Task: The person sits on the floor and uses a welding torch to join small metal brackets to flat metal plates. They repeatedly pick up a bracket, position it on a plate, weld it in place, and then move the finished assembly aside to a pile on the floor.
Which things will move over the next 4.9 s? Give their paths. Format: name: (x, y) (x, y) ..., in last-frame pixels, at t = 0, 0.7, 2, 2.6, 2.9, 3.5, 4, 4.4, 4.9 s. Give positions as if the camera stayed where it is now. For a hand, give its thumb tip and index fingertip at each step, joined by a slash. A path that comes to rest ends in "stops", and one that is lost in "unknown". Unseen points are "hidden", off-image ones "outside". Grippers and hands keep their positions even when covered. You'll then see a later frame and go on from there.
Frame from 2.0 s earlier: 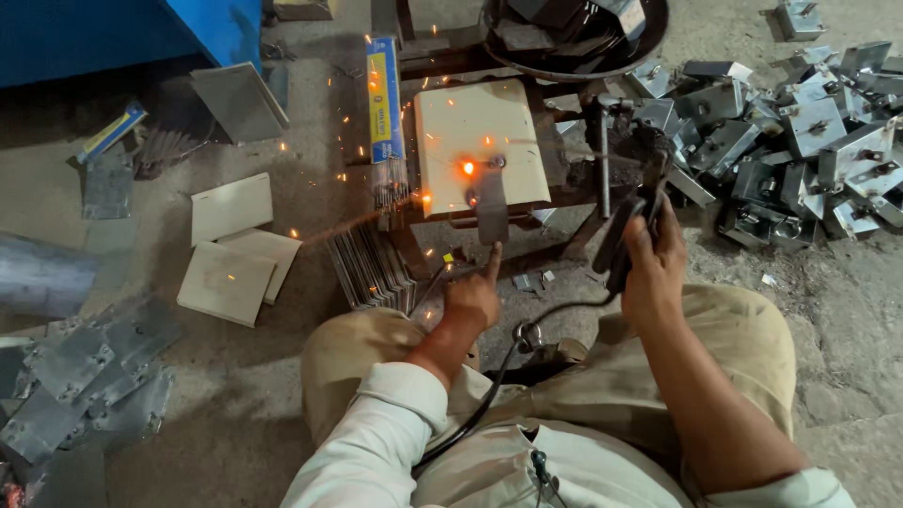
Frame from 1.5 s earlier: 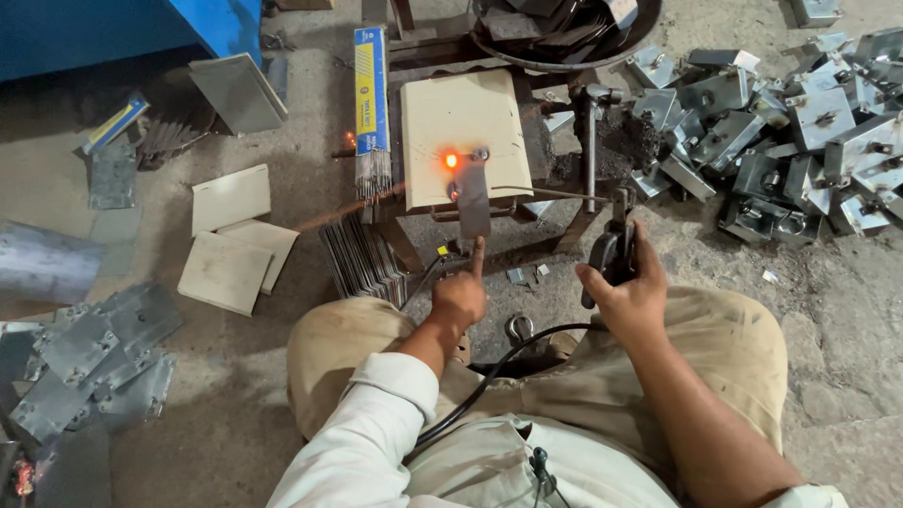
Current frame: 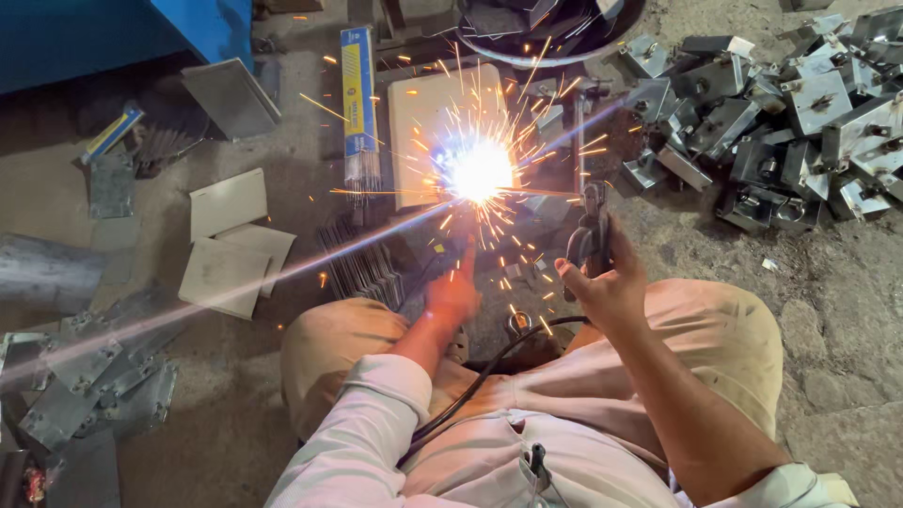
black welding electrode holder: (590, 237) (589, 240) (573, 223) (568, 224) (567, 223) (562, 228) stops
right hand: (561, 262)/(583, 235) (561, 261)/(580, 231) (547, 245)/(565, 217) (539, 244)/(560, 221) (537, 246)/(560, 217) (534, 250)/(555, 211) (530, 252)/(554, 207) (529, 253)/(547, 216) (530, 245)/(555, 208)

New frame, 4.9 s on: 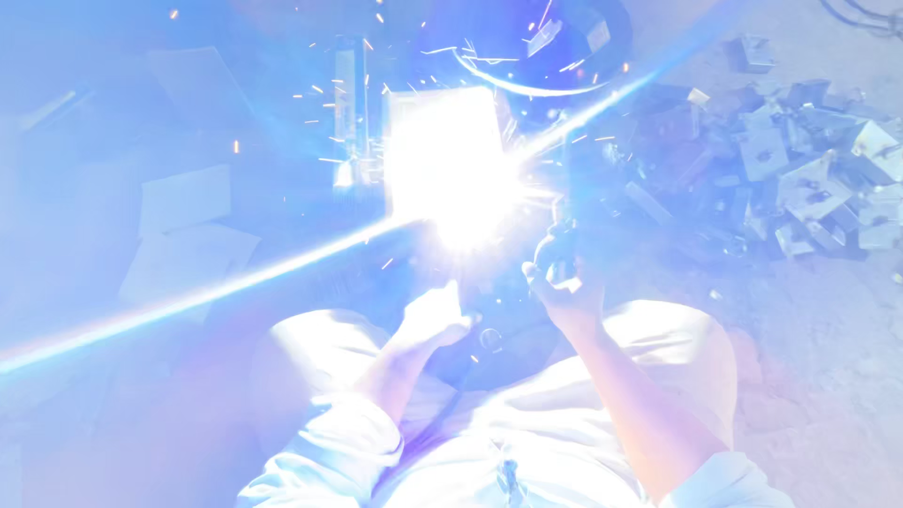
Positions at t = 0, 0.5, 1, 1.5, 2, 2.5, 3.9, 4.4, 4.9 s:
black welding electrode holder: (557, 251) (443, 285) (401, 276) (401, 276) (403, 271) (404, 268) (413, 260) (641, 212) (632, 198)
cream metal plate with welded bracket: (446, 152) (445, 153) (446, 155) (448, 154) (446, 153) (437, 154) (442, 152) (447, 158) (463, 178)
left hand: (478, 319)/(450, 257) (482, 314)/(472, 290) (486, 311)/(477, 273) (496, 307)/(500, 286) (486, 310)/(485, 294) (483, 307)/(483, 294) (476, 321)/(468, 302) (450, 250)/(479, 261) (391, 250)/(415, 259)
right hand: (529, 265)/(556, 230) (450, 307)/(448, 268) (408, 299)/(400, 259) (409, 292)/(399, 256) (412, 285)/(404, 249) (414, 291)/(410, 250) (427, 274)/(422, 236) (669, 190)/(627, 203) (628, 200)/(629, 186)

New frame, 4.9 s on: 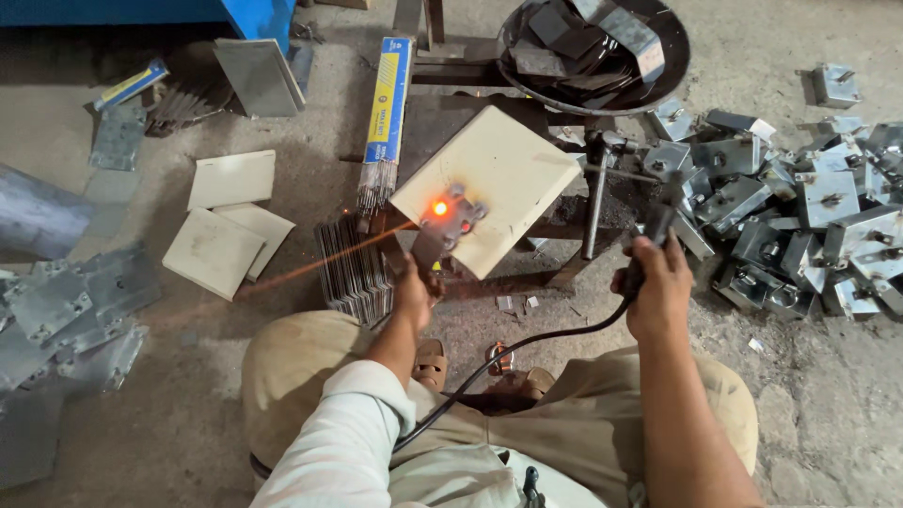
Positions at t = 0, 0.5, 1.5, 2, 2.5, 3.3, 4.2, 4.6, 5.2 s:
black welding electrode holder: (649, 240) (601, 224) (587, 215) (585, 216) (580, 214) (578, 219) (760, 399) (747, 459) (770, 444)
cream metal plate with welded bracket: (487, 192) (495, 188) (490, 195) (487, 193) (484, 192) (487, 190) (491, 191) (515, 173) (878, 347)
left hand: (407, 254)/(429, 266) (400, 223)/(410, 247) (412, 271)/(400, 261) (414, 273)/(408, 264) (410, 271)/(405, 260) (409, 272)/(398, 264) (397, 237)/(408, 248) (426, 189)/(432, 199) (780, 185)/(758, 222)
right hand: (644, 242)/(650, 226) (574, 254)/(620, 218) (571, 242)/(593, 209) (568, 242)/(593, 210) (566, 243)/(589, 214) (562, 248)/(588, 215) (791, 403)/(748, 389) (758, 446)/(715, 439) (888, 430)/(791, 401)

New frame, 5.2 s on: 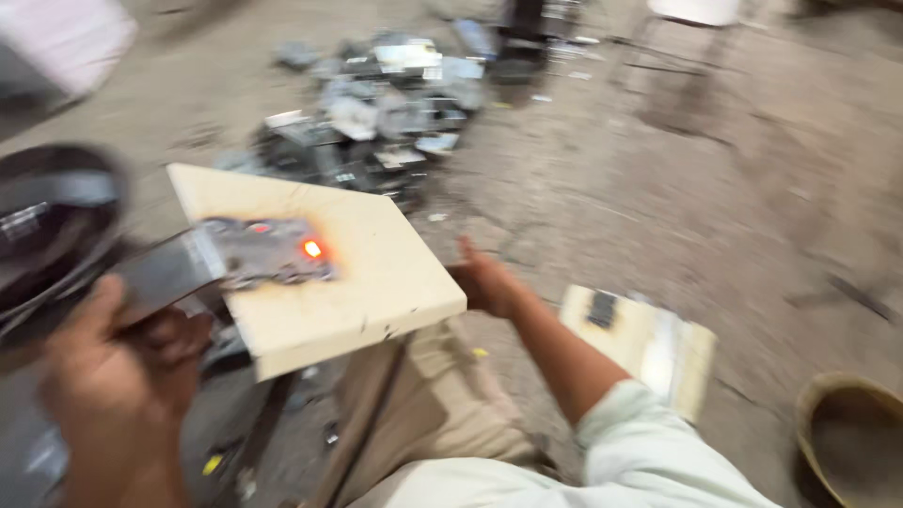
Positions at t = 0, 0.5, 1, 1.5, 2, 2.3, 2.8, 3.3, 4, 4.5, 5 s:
black welding electrode holder: (463, 306) (448, 292) (448, 292) (448, 292) (448, 292) (448, 292) hidden hidden hidden hidden hidden
cream metal plate with welded bracket: (325, 268) (531, 225) (616, 300) (593, 335) (593, 335) hidden hidden hidden hidden hidden hidden
left hand: (108, 283)/(130, 314) (245, 233)/(285, 255) (215, 326)/(230, 344) (229, 332)/(227, 345) (137, 419)/(136, 428) outside outside outside outside outside outside
right hand: (467, 243)/(434, 279) (586, 227)/(579, 234) (613, 301)/(609, 304) (537, 331)/(529, 337) (528, 324)/(522, 327) (467, 212)/(465, 209) (355, 332)/(363, 310) (333, 372)/(324, 345) (312, 404)/(302, 380) (318, 413)/(303, 387) (303, 418)/(292, 393)

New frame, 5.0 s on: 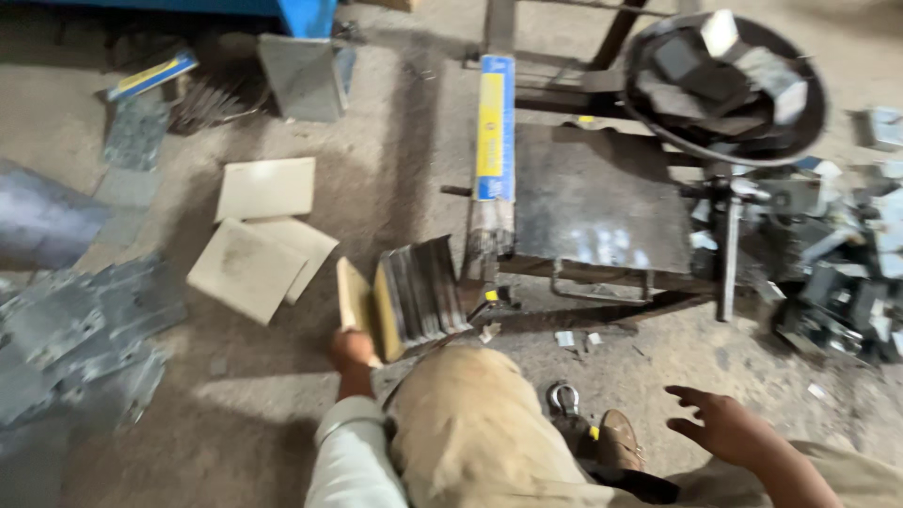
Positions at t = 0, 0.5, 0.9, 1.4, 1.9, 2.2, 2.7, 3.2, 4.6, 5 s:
silver and cream metal plate: (356, 306) (362, 197) (630, 220) (597, 220) (601, 224) (603, 221) (614, 229) stops
dark bent metal bracket: hidden hidden hidden hidden hidden hidden (675, 105) (673, 284) (597, 278) (600, 282)
left hand: (363, 321)/(350, 335) (325, 273)/(319, 276) (575, 244)/(605, 238) (563, 287)/(589, 270) (579, 299)/(584, 276) (584, 298)/(588, 273) (595, 294)/(592, 273) (639, 332)/(627, 302) (592, 304)/(586, 292) (595, 308)/(590, 296)
right hand: (670, 423)/(668, 389) (662, 411)/(656, 370) (690, 422)/(683, 373) (710, 407)/(703, 363) (726, 311)/(716, 290) (721, 184)/(723, 173) (669, 127)/(665, 120) (723, 250)/(708, 257) (854, 475)/(844, 471) outside

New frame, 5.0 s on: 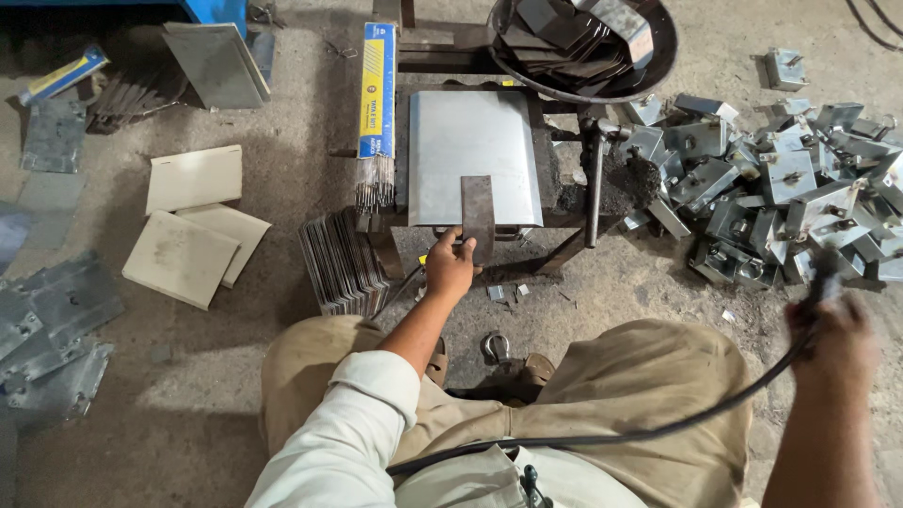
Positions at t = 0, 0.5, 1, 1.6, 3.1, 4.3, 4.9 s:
black welding electrode holder: (821, 289) (757, 196) (638, 210) (601, 219) (593, 222) (570, 234) (555, 235)
right hand: (836, 301)/(842, 282) (762, 207)/(740, 201) (600, 243)/(634, 216) (565, 254)/(615, 220) (560, 254)/(603, 218) (540, 272)/(586, 222) (532, 277)/(575, 223)

